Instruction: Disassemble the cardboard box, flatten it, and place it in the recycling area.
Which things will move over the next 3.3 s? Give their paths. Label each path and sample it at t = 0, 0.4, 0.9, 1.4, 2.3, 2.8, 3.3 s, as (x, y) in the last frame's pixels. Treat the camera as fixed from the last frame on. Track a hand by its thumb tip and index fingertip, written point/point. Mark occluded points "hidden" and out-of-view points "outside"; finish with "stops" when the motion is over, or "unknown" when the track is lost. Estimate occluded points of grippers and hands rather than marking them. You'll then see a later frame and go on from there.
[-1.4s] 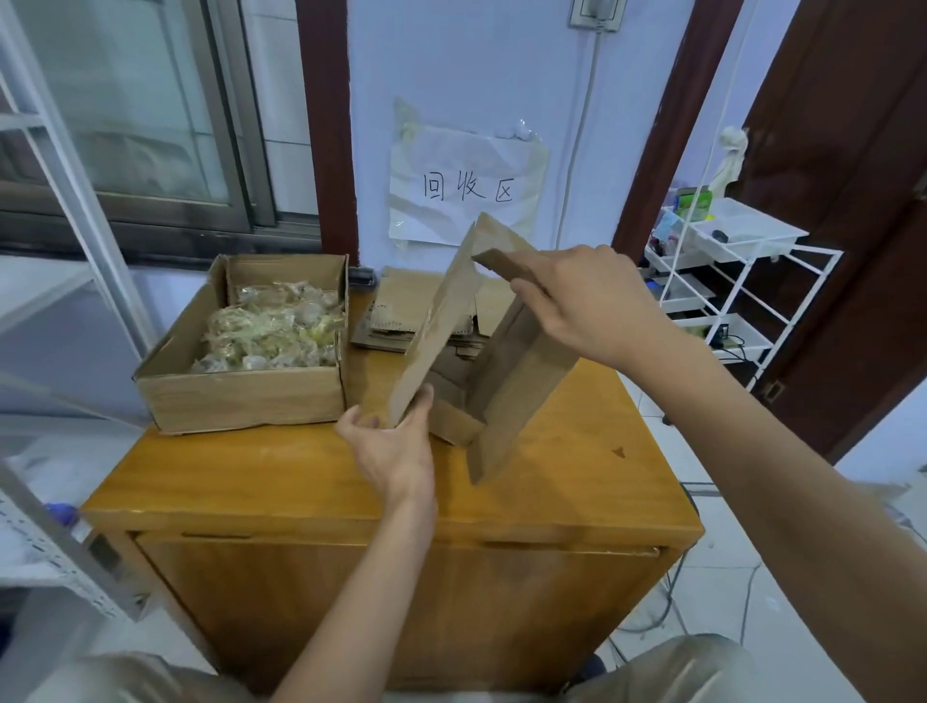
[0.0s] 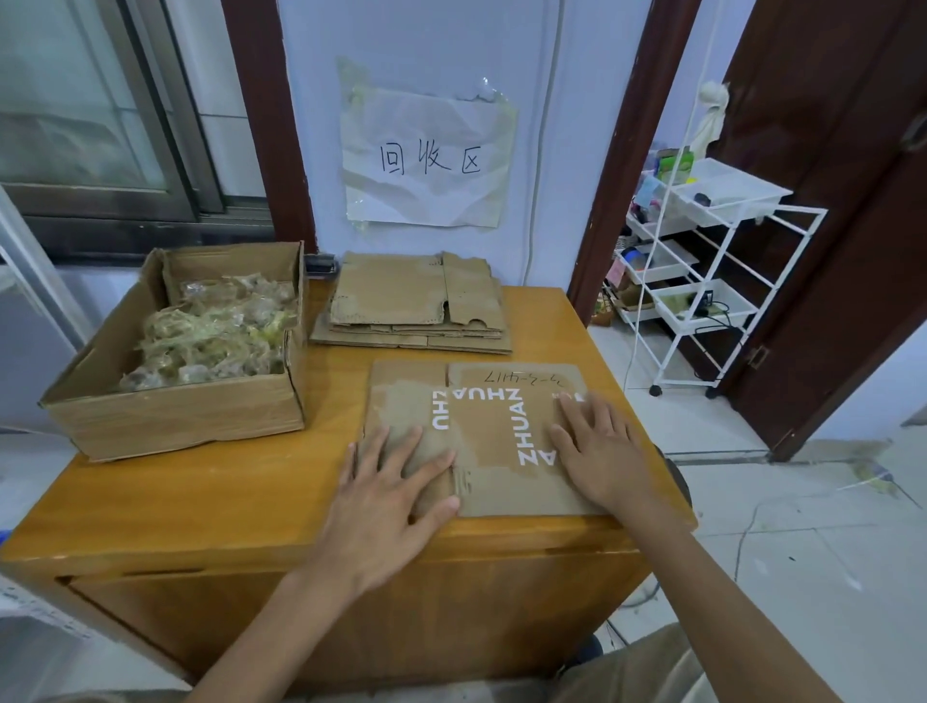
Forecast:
brown cardboard box with white lettering: (481, 438) (493, 401) (484, 431) (475, 425) (424, 266) (412, 298) (426, 303)
left hand: (455, 492)/(447, 434) (357, 390)/(397, 380) (428, 447)/(411, 405) (447, 429)/(384, 383) (389, 244)/(366, 222) (416, 292)/(400, 272) (431, 300)/(415, 277)
right hand: (557, 422)/(565, 392) (578, 349)/(580, 315) (486, 434)/(491, 403) (519, 417)/(544, 391) (462, 251)/(475, 248) (438, 290)/(450, 277) (451, 296)/(464, 282)

